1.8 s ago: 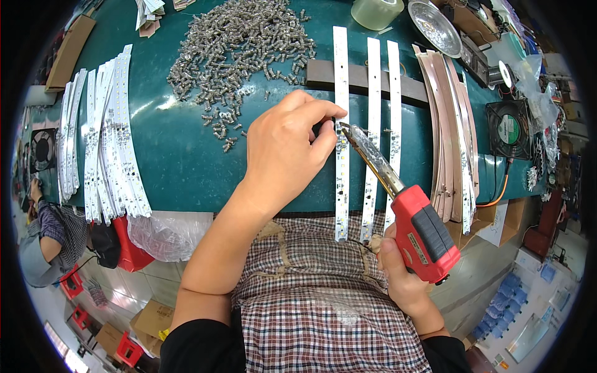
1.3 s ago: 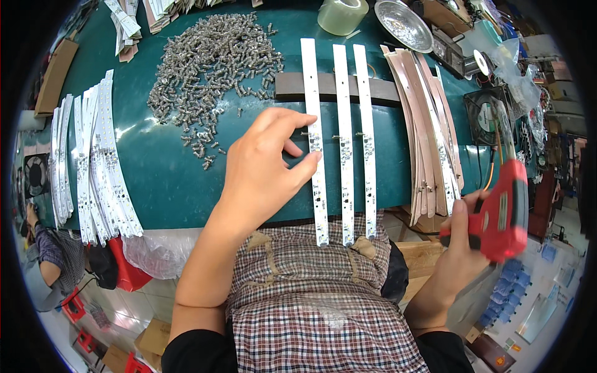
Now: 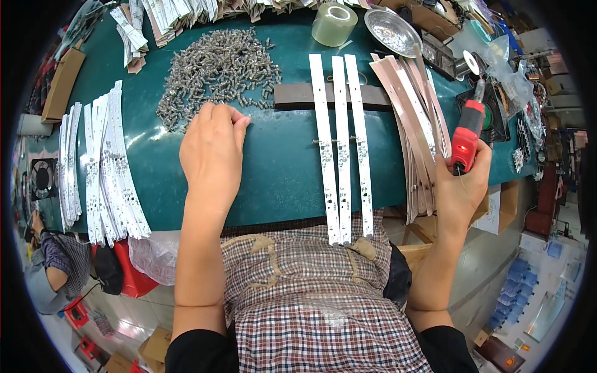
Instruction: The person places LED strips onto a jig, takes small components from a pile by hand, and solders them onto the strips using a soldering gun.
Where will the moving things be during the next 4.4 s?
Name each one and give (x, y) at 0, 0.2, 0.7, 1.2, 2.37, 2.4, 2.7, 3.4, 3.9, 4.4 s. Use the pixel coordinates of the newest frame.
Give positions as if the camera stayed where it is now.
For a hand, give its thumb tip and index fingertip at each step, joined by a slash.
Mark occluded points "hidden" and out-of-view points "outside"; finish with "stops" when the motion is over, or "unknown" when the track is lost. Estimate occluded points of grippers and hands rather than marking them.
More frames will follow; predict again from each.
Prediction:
red soldering gun: (468, 131) (453, 137) (435, 129) (431, 128) (460, 175) (460, 175) (458, 176) (451, 179) (442, 184) (458, 238)
white LED strip: hidden hidden (410, 126) (411, 127) (376, 160) (375, 160) (375, 162) (371, 164) (366, 165) (295, 154)
small grey capacitor: hidden hidden (313, 148) (336, 159) (375, 179) (374, 179) (373, 180) (367, 179) (363, 179) (288, 146)
left hand: (242, 120)/(233, 121) (242, 119)/(231, 120) (306, 150)/(299, 132) (328, 158)/(324, 141) (364, 179)/(361, 165) (364, 179)/(360, 165) (362, 178)/(359, 163) (359, 177)/(360, 164) (358, 174)/(357, 165) (284, 144)/(281, 138)
right hand: (442, 158)/(465, 142) (436, 159)/(462, 138) (432, 159)/(450, 135) (427, 152)/(445, 131) (395, 204)/(425, 171) (393, 204)/(423, 171) (392, 205)/(421, 175) (383, 210)/(412, 171) (374, 212)/(406, 177) (401, 253)/(421, 223)

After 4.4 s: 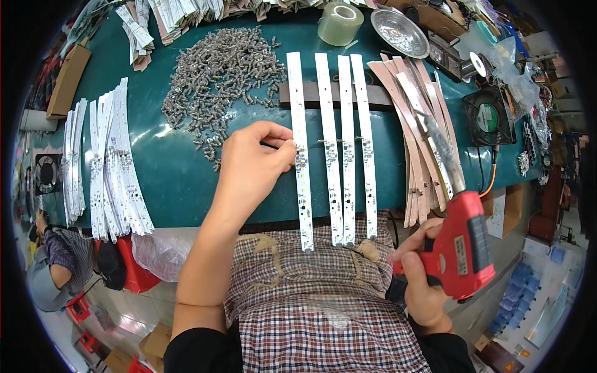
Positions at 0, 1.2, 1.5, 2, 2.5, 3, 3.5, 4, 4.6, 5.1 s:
red soldering gun: (464, 241) (394, 229) (399, 230) (396, 228) (399, 228) (394, 227) (401, 228) (415, 228) (531, 220) (468, 135)
white LED strip: (301, 153) (306, 152) (308, 152) (309, 153) (309, 153) (309, 153) (309, 153) (309, 153) (306, 153) (315, 152)
left hand: (290, 143)/(287, 137) (290, 145)/(300, 129) (291, 145)/(304, 128) (292, 143)/(304, 129) (292, 143)/(304, 129) (292, 144)/(305, 129) (293, 144)/(305, 127) (293, 144)/(306, 128) (293, 154)/(304, 129) (313, 169)/(311, 131)
right hand: (405, 255)/(427, 225) (355, 253)/(359, 242) (360, 251)/(367, 246) (357, 250)/(366, 245) (358, 247)/(365, 243) (357, 246)/(362, 243) (361, 247)/(368, 241) (371, 245)/(378, 244) (498, 207)/(516, 208) (454, 160)/(476, 142)

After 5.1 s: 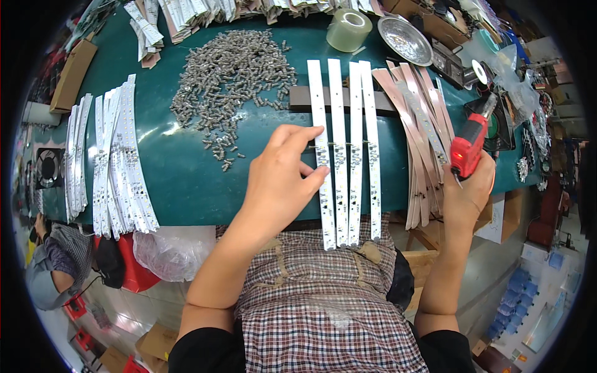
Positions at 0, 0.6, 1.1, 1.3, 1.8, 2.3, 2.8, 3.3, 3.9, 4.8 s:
red soldering gun: (469, 142) (551, 265) (488, 203) (459, 186) (430, 179) (425, 182) (423, 187) (444, 211) (407, 235) (398, 230)
white LED strip: (435, 145) (539, 232) (444, 174) (396, 170) (351, 169) (346, 174) (343, 173) (299, 152) (301, 154) (306, 155)
small grey capacitor: hidden hidden (252, 104) (312, 151) (344, 186) (341, 189) (341, 186) (293, 144) hidden hidden
left hand: (320, 171)/(319, 134) (241, 119)/(234, 109) (246, 104)/(249, 99) (300, 146)/(300, 133) (333, 183)/(335, 174) (334, 185)/(334, 169) (336, 181)/(333, 168) (291, 138)/(288, 130) (288, 147)/(293, 129) (290, 147)/(301, 130)
right hand: (455, 166)/(477, 149) (543, 241)/(545, 238) (426, 219)/(460, 191) (394, 209)/(424, 179) (363, 211)/(390, 178) (359, 214)/(383, 184) (353, 215)/(378, 182) (379, 231)/(395, 199) (364, 260)/(366, 250) (359, 253)/(362, 251)

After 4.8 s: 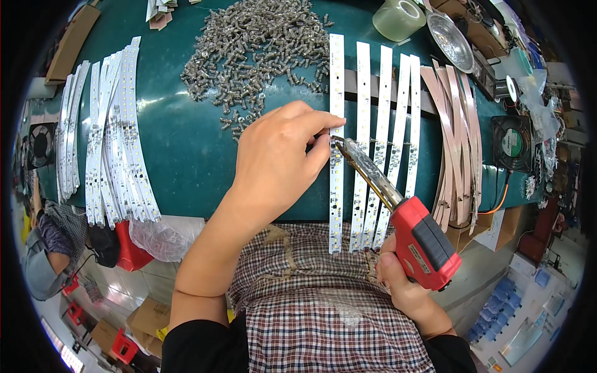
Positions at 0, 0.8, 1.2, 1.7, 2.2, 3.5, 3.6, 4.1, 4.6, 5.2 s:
red soldering gun: (420, 239) (419, 242) (419, 242) (527, 266) (462, 147) (544, 271) (545, 282) (535, 251) (496, 221) (463, 201)
white LED strip: (363, 149) (363, 149) (363, 149) (363, 149) (363, 149) (393, 154) stops
white LED strip: (337, 147) (339, 148) (339, 148) (334, 147) (336, 148) (373, 150) stops
white LED strip: hidden hidden hidden hidden (467, 160) (549, 227) (543, 243) (524, 219) (445, 176) (398, 168)
small grey capacitor: hidden hidden hidden hidden (326, 138) hidden hidden (364, 138) stops
small grey capacitor: hidden hidden hidden hidden hidden (281, 143) (281, 143) (281, 144) (336, 162) (385, 185)
left hand: (319, 136)/(334, 119) (320, 135)/(334, 121) (319, 136)/(335, 121) (319, 138)/(337, 120) (337, 165)/(342, 115) (374, 167)/(380, 115) (368, 166)/(372, 116) (268, 141)/(274, 129) (333, 171)/(326, 158) (383, 185)/(381, 170)
right hand: (378, 257)/(382, 256) (374, 260)/(382, 247) (375, 261)/(380, 253) (498, 243)/(510, 231) (447, 164)/(475, 154) (541, 232)/(541, 239) (544, 252)/(545, 250) (503, 246)/(525, 226) (429, 228)/(465, 200) (396, 224)/(420, 194)

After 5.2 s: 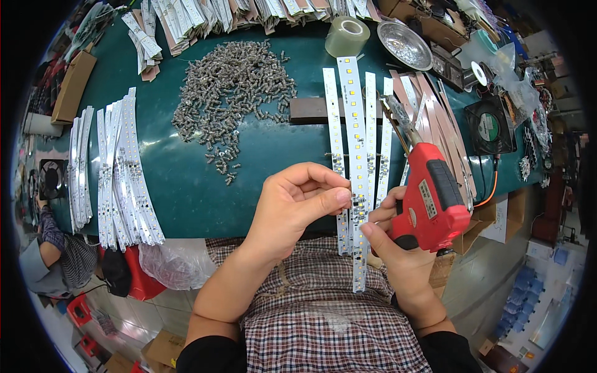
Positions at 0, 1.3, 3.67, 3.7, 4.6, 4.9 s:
red soldering gun: (431, 194) (468, 226) (480, 231) (483, 227) (462, 186) (428, 168)
white LED strip: (389, 162) (389, 162) (389, 162) (389, 162) (410, 160) (389, 155)
white LED strip: (358, 175) (313, 161) stops
small grey capacitor: (350, 193) (306, 154) hidden hidden (300, 152) (299, 152)
left hand: (344, 192)/(342, 180) (304, 150)/(302, 147) (297, 155)/(305, 142) (294, 155)/(303, 143) (288, 160)/(299, 140) (291, 155)/(300, 135)
right hand: (367, 227)/(387, 196) (401, 245)/(423, 212) (435, 233)/(441, 223) (442, 225)/(448, 213) (415, 186)/(444, 173) (399, 178)/(434, 160)

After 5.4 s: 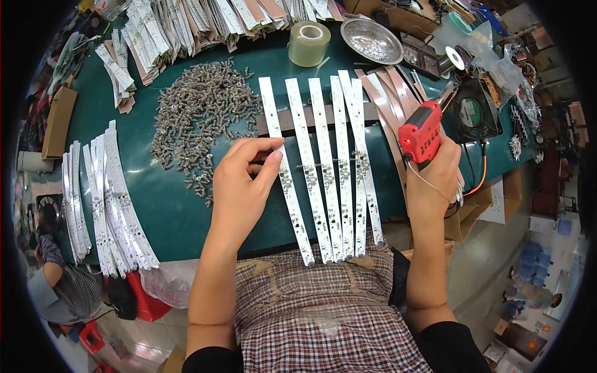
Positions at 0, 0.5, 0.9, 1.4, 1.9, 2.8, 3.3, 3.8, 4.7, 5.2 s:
red soldering gun: (422, 131) (476, 147) (526, 227) (447, 204) (458, 205) (449, 206) (428, 200) (424, 195) (421, 195) (449, 218)
white LED strip: (285, 173) (341, 171) stops
white LED strip: (424, 145) (442, 129) (503, 152) (358, 173) (394, 174) (376, 184) (353, 181) (351, 182) (346, 185) (292, 169)
small grey capacitor: hidden hidden hidden hidden hidden (238, 153) (335, 193) (343, 198) (342, 201) (286, 174)
left hand: (277, 153)/(279, 141) (334, 144)/(335, 137) (332, 142)/(331, 134) (369, 203)/(368, 203) (229, 144)/(228, 139) (236, 156)/(226, 157) (325, 189)/(329, 178) (331, 198)/(332, 187) (336, 200)/(334, 184) (283, 172)/(281, 161)
right hand: (409, 156)/(437, 137) (436, 160)/(465, 147) (477, 198)/(510, 192) (371, 245)/(402, 196) (388, 235)/(425, 195) (377, 236)/(410, 198) (356, 235)/(381, 194) (359, 227)/(379, 196) (357, 229)/(377, 196) (384, 235)/(404, 202)

